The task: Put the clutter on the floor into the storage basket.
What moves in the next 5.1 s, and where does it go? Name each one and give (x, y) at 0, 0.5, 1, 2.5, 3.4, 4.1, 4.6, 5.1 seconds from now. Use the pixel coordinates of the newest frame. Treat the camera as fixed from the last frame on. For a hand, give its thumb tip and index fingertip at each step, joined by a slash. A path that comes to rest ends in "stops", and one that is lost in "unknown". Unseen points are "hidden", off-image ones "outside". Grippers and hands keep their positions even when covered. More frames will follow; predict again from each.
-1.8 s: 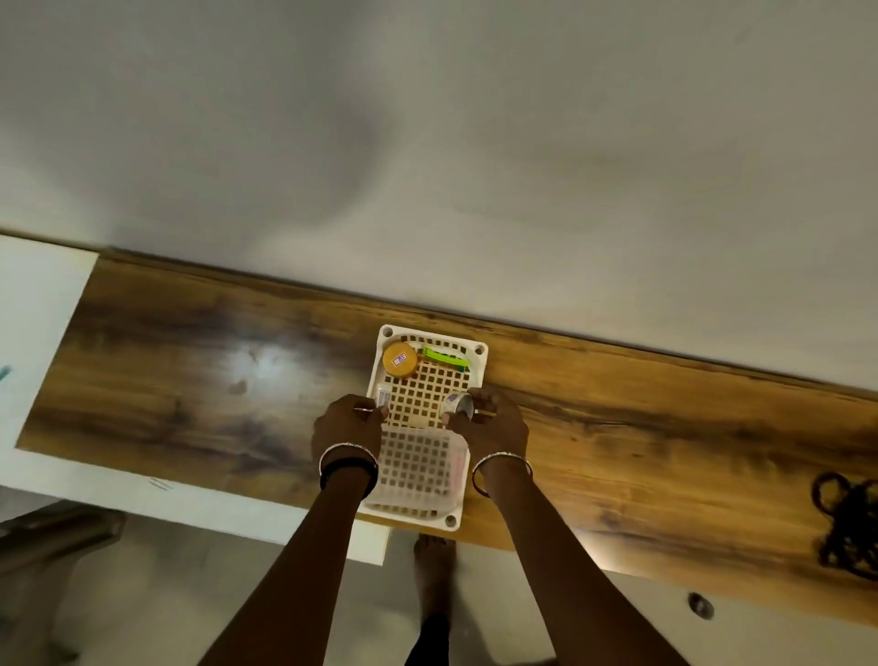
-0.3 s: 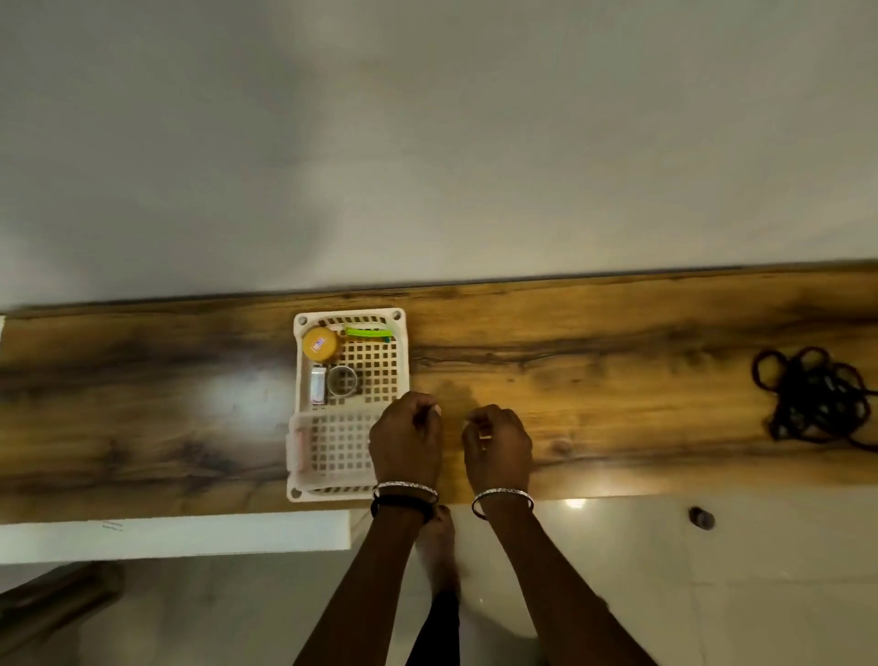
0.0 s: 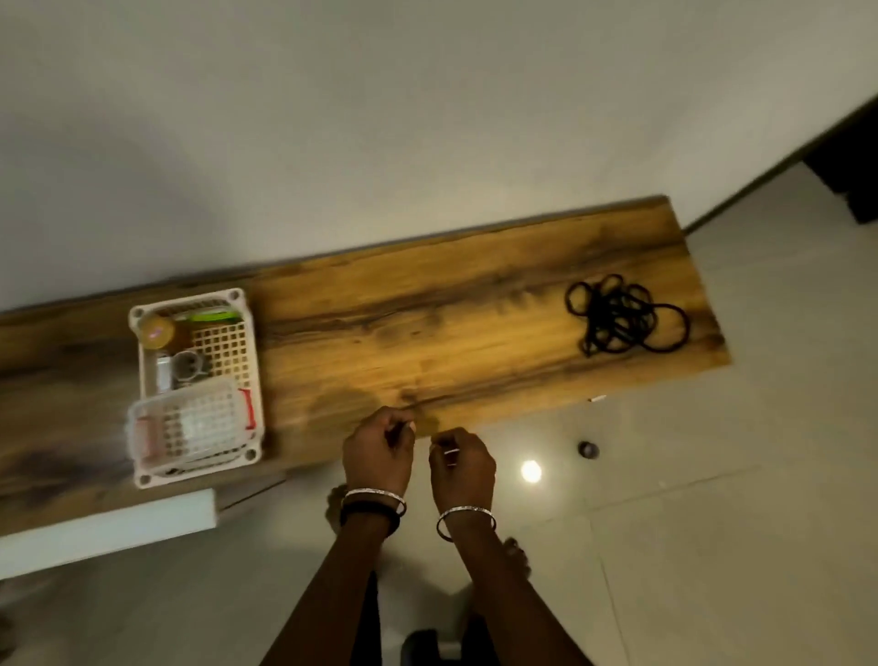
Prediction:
small grey tape roll: (587, 449) (587, 449) (587, 449) (614, 477) (516, 463) (229, 367) (221, 342) (237, 350)
small white clip: (597, 398) (597, 398) (597, 398) (600, 438) (395, 475) (129, 388) (164, 340) (191, 336)
left hand: (407, 428)/(413, 423) (622, 500)/(637, 500) (607, 448)/(610, 450) (594, 439)/(589, 436) (392, 490)/(378, 491) (127, 404)/(127, 402) (150, 349)/(155, 339) (172, 335)/(179, 331)
right hand: (435, 449)/(432, 444) (655, 546)/(656, 538) (665, 504)/(664, 499) (612, 478)/(616, 469) (499, 473)/(514, 451) (221, 387)/(222, 358) (211, 350)/(217, 333) (237, 367)/(231, 341)

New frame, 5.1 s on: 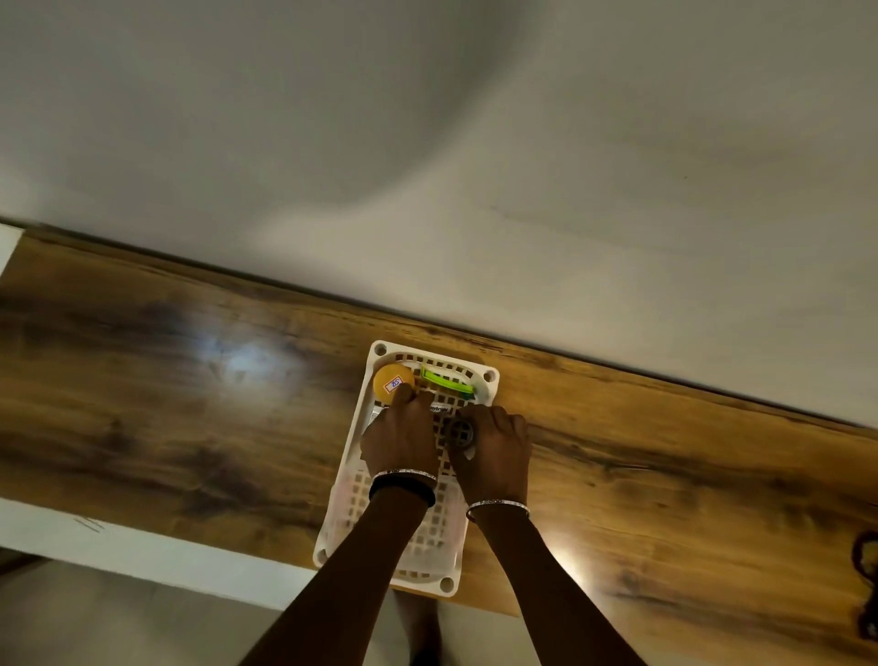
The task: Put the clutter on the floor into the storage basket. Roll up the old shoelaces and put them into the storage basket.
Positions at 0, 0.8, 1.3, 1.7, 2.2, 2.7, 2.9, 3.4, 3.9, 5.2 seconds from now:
black shoelace: (866, 563) (866, 563) (866, 563) (866, 563) (866, 563) outside outside outside hidden hidden
left hand: (421, 402)/(421, 392) (430, 427)/(430, 417) (443, 504)/(448, 491) (666, 572)/(667, 559) outside outside outside outside unknown
right hand: (453, 452)/(460, 419) (450, 448)/(460, 420) (513, 501)/(507, 489) (677, 603)/(662, 585) outside outside outside outside unknown

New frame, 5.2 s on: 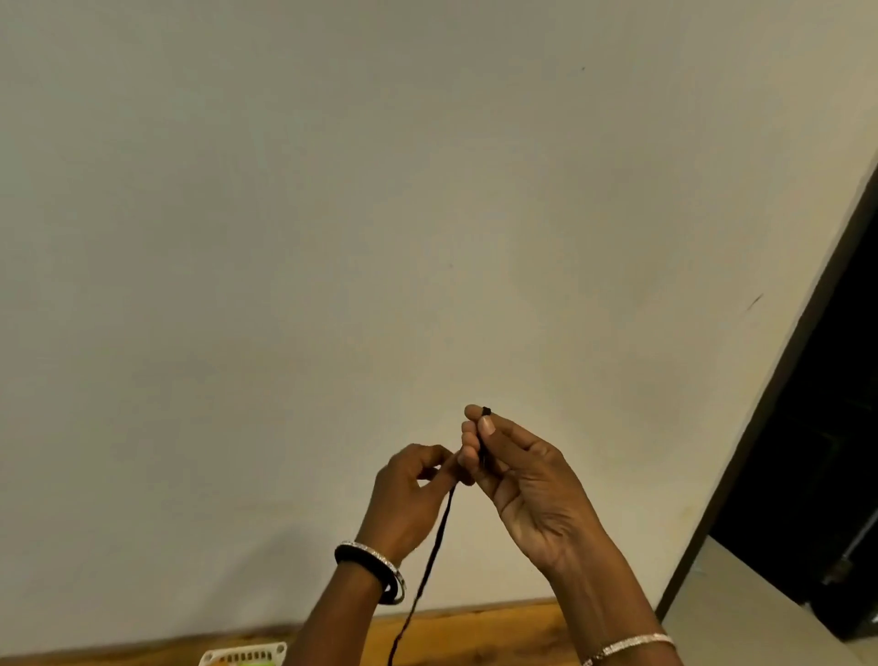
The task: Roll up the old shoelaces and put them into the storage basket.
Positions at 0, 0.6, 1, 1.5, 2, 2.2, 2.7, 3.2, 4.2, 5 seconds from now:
black shoelace: (447, 505) (474, 467) (520, 431) (505, 454) (534, 454) (536, 457) (532, 462) (566, 465) (562, 484) (526, 501)
left hand: (464, 452)/(472, 476) (489, 390)/(500, 430) (517, 418)/(517, 428) (486, 422)/(491, 457) (522, 462)/(528, 471) (527, 474)/(540, 504) (512, 484)/(517, 469) (537, 496)/(547, 528) (535, 493)/(543, 537) (501, 472)/(525, 475)
right hand: (483, 428)/(466, 416) (520, 429)/(499, 420) (533, 427)/(519, 446) (527, 440)/(511, 465) (556, 425)/(534, 422) (554, 425)/(536, 421) (553, 441)/(536, 441) (576, 439)/(564, 436) (565, 460)/(553, 452) (540, 467)/(529, 482)

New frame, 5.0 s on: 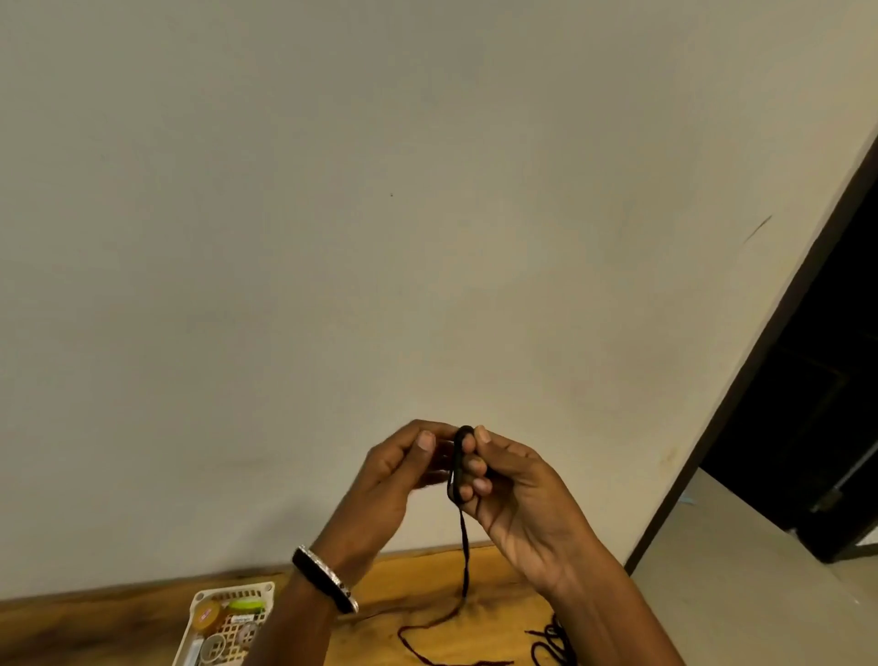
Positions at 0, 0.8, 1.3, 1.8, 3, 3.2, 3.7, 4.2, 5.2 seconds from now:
black shoelace: (458, 467) (462, 444) (431, 454) (479, 416) (460, 479) (458, 476) (488, 403) (449, 465) (465, 458)
left hand: (432, 434)/(462, 436) (440, 452)/(463, 483) (410, 432)/(434, 447) (436, 460)/(455, 483) (443, 457)/(444, 445) (440, 458)/(440, 444) (459, 475)/(490, 508) (382, 410)/(413, 400) (386, 431)/(406, 447)
right hand: (473, 429)/(456, 447) (469, 439)/(459, 437) (448, 432)/(426, 456) (477, 421)/(471, 402) (464, 446)/(460, 469) (463, 440)/(454, 461) (481, 403)/(476, 384) (457, 467)/(446, 491) (468, 467)/(461, 468)

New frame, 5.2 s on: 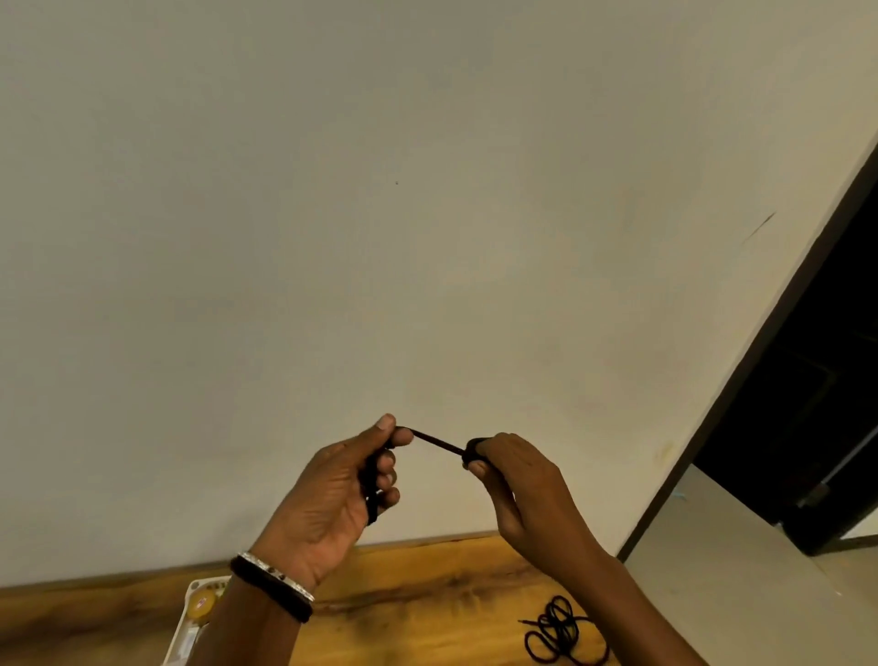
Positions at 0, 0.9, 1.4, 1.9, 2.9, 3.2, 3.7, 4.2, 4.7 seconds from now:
black shoelace: (471, 450) (463, 448) (482, 425) (478, 400) (478, 407) (453, 421) (464, 464) (369, 565) (213, 603)
left hand: (392, 422)/(411, 438) (441, 440)/(461, 427) (448, 445)/(448, 436) (454, 450)/(474, 468) (466, 462)/(486, 486) (436, 427)/(457, 457) (445, 465)/(439, 452) (364, 537)/(371, 527) (204, 581)/(218, 577)
right hand: (473, 459)/(465, 460) (476, 419)/(459, 449) (496, 395)/(473, 409) (476, 407)/(462, 392) (487, 402)/(459, 391) (451, 443)/(434, 412) (452, 473)/(438, 482) (356, 541)/(340, 556) (212, 584)/(208, 590)

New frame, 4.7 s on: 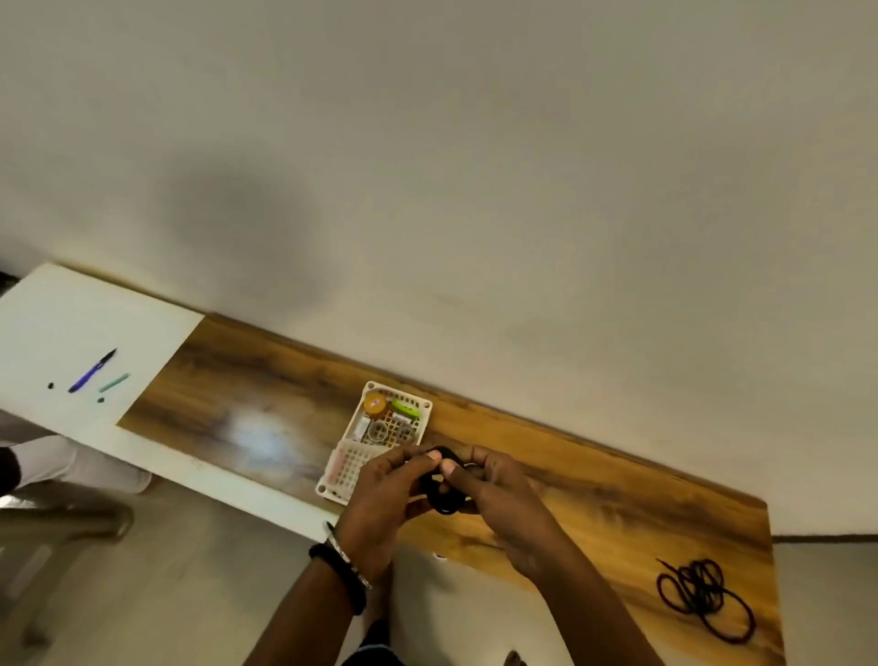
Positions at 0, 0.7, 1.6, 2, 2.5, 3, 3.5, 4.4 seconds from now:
black shoelace: (443, 481) (353, 467) stops
black shoelace: (702, 593) (702, 593) (702, 593) (702, 593) (702, 593) (702, 593) (702, 593) (726, 552)
left hand: (438, 456)/(448, 454) (351, 461)/(351, 456) (331, 458)/(333, 454) (344, 465)/(347, 459) (467, 516)/(476, 511) (629, 583)/(636, 587) (667, 560)/(667, 555) (732, 561)/(724, 567)
right hand: (443, 460)/(435, 460) (349, 472)/(348, 465) (350, 465)/(361, 473) (382, 470)/(379, 471) (491, 543)/(487, 539) (673, 624)/(674, 616) (688, 601)/(687, 598) (727, 564)/(721, 564)

